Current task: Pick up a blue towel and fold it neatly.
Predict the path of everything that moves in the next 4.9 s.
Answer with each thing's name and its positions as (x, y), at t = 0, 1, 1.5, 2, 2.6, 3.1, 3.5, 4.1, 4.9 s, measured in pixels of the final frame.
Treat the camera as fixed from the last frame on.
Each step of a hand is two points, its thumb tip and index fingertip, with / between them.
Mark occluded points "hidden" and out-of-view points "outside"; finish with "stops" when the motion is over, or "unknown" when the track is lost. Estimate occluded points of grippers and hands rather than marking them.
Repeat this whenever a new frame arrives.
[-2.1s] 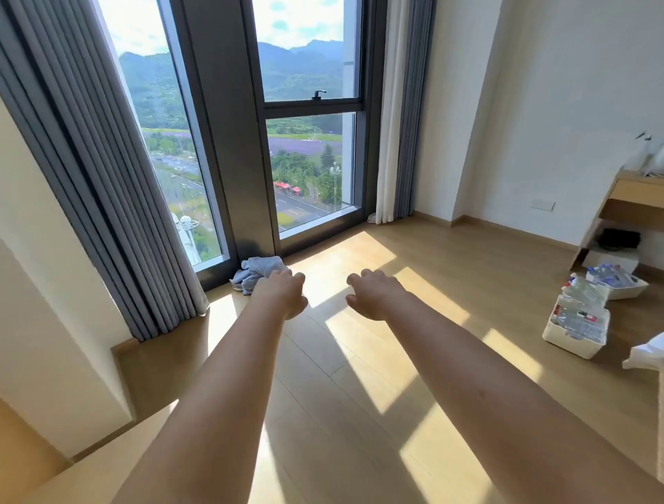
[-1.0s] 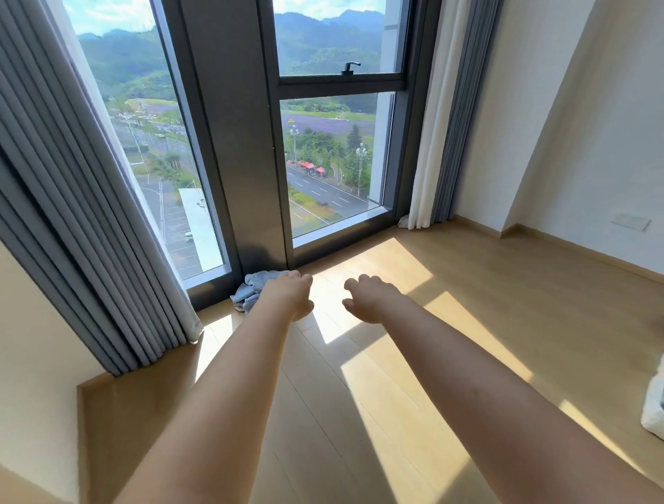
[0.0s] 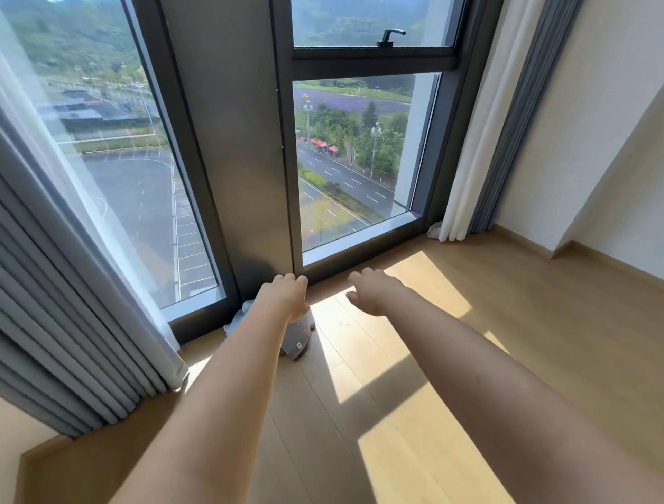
left hand: (301, 296)/(302, 281) (259, 239)/(257, 236) (254, 251)/(253, 251) (266, 298)/(260, 291) (262, 315)/(255, 310) (252, 305)/(247, 300) (258, 309)/(254, 303) (259, 315)/(253, 309) (259, 318)/(255, 313)
right hand: (350, 288)/(353, 277) (290, 232)/(294, 232) (289, 247)/(290, 250) (290, 290)/(288, 287) (281, 308)/(277, 302) (273, 304)/(270, 297) (271, 309)/(269, 301) (270, 313)/(270, 308) (275, 316)/(277, 310)

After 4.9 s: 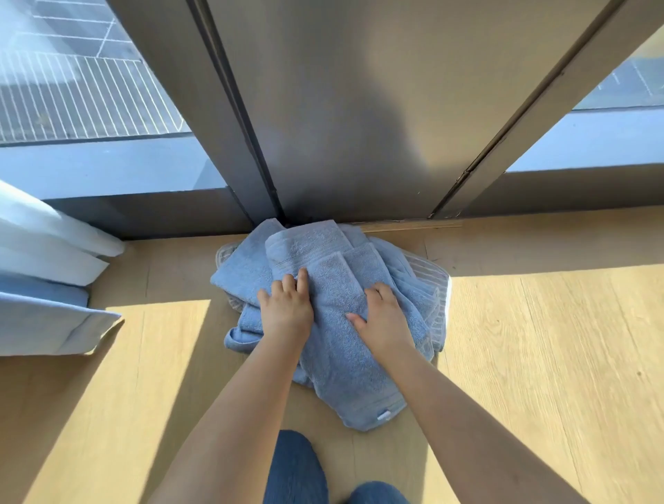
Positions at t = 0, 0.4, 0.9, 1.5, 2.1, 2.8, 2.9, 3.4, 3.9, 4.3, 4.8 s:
blue towel with white tag: (339, 327) (339, 327) (328, 365) outside outside outside outside outside outside outside outside
left hand: (302, 289)/(298, 261) (299, 298)/(290, 281) (243, 357)/(246, 350) outside unknown
right hand: (347, 309)/(364, 282) (349, 317)/(362, 296) (403, 384)/(392, 394) outside unknown

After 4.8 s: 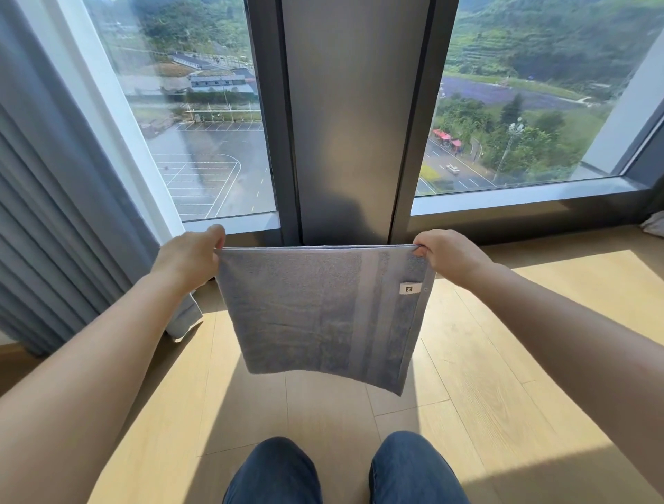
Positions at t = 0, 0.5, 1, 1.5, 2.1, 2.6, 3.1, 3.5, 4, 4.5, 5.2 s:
blue towel with white tag: (323, 312) (335, 308) (337, 309) (335, 306) (320, 305) (325, 333) (324, 456) (327, 449) (327, 438) stops
left hand: (202, 247)/(214, 242) (223, 247)/(233, 243) (233, 255)/(243, 259) (236, 258)/(243, 263) (234, 248)/(235, 256) (224, 323)/(234, 319) (219, 458)/(232, 453) (233, 426)/(243, 425) (243, 397)/(251, 395) (255, 434)/(254, 426) (327, 430)/(320, 404)
right hand: (418, 246)/(418, 253) (434, 253)/(438, 255) (430, 256)/(422, 252) (431, 258)/(423, 257) (413, 260)/(407, 261) (419, 315)/(420, 319) (432, 470)/(422, 461) (403, 413)/(396, 406) (393, 383)/(390, 381) (387, 418)/(386, 406) (327, 433)/(332, 407)

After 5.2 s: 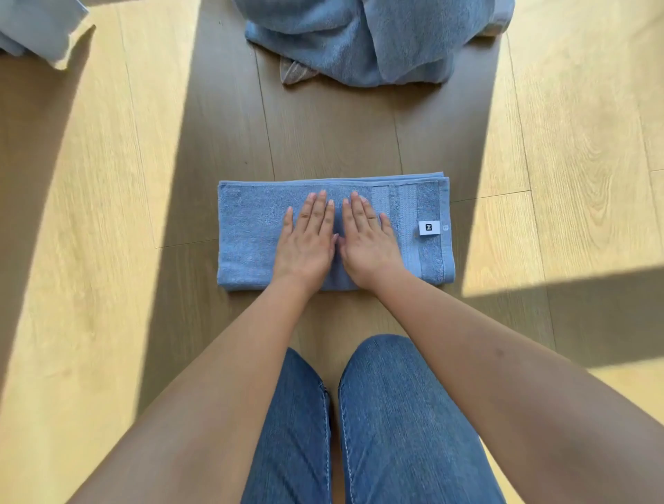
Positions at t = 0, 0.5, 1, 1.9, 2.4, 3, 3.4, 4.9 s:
blue towel with white tag: (334, 233) (334, 233) (334, 233) (325, 232) (370, 237) (338, 241) (323, 249) (326, 239)
left hand: (336, 227)/(327, 190) (285, 230)/(260, 194) (273, 224)/(241, 193) (434, 272)/(440, 263) (474, 285)/(471, 292) (343, 275)/(348, 291) (258, 287)/(273, 295) (313, 256)/(288, 226)
right hand: (337, 231)/(345, 195) (366, 225)/(383, 207) (397, 233)/(415, 195) (429, 197)/(428, 185) (463, 188)/(469, 181) (346, 160)/(351, 134) (277, 181)/(278, 168) (333, 237)/(351, 198)

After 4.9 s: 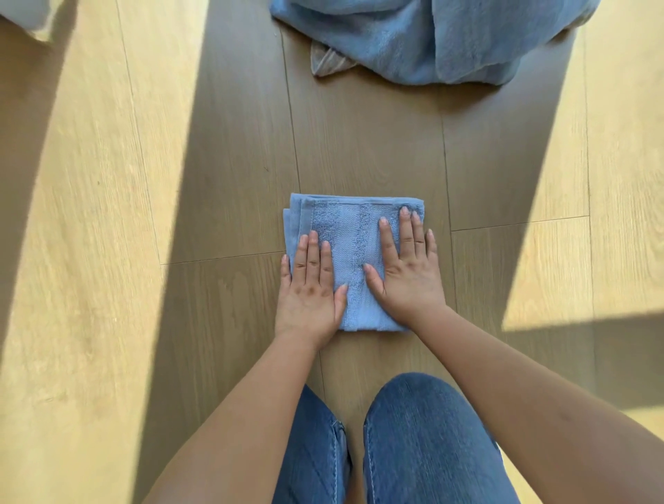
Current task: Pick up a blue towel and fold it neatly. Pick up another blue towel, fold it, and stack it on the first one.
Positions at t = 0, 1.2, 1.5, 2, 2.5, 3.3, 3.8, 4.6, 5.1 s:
blue towel with white tag: (356, 262) (354, 250) (397, 221) (548, 190) (600, 126) (615, 119) stops
blue striped towel: (493, 26) (493, 26) (493, 26) (493, 26) (493, 26) outside outside outside outside
left hand: (341, 282)/(312, 243) (331, 308)/(336, 265) (377, 278)/(381, 237) (525, 223)/(542, 191) (582, 148)/(597, 122) outside outside (466, 250)/(480, 246) (370, 409)/(343, 389)
right hand: (365, 262)/(386, 216) (391, 322)/(374, 278) (449, 278)/(433, 234) (588, 265)/(557, 255) (647, 191)/(641, 149) outside outside (564, 300)/(524, 302) unknown

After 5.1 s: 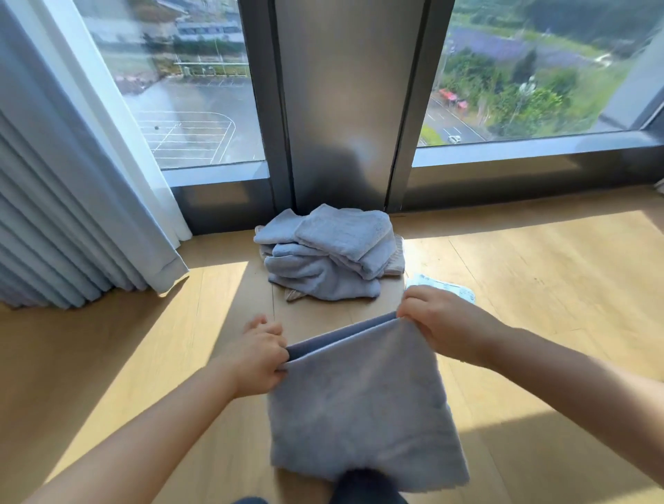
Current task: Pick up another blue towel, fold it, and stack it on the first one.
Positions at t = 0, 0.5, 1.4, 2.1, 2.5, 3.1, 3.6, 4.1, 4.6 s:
blue striped towel: (365, 405) (326, 340) (300, 334) (303, 315) (301, 303) (310, 415) (313, 388) (315, 391) (315, 402)
left hand: (285, 374)/(277, 369) (215, 327)/(208, 330) (153, 261)/(142, 270) (178, 251)/(178, 263) (176, 298)/(177, 304) (195, 453)/(203, 446) (237, 352)/(240, 352) (238, 393)/(233, 389) (231, 436)/(224, 434)
right hand: (415, 324)/(404, 324) (472, 278)/(452, 275) (465, 232)/(444, 236) (430, 228)/(414, 232) (441, 271)/(428, 273) (410, 404)/(401, 403) (393, 350)/(392, 352) (392, 384)/(398, 385) (397, 427)/(400, 435)

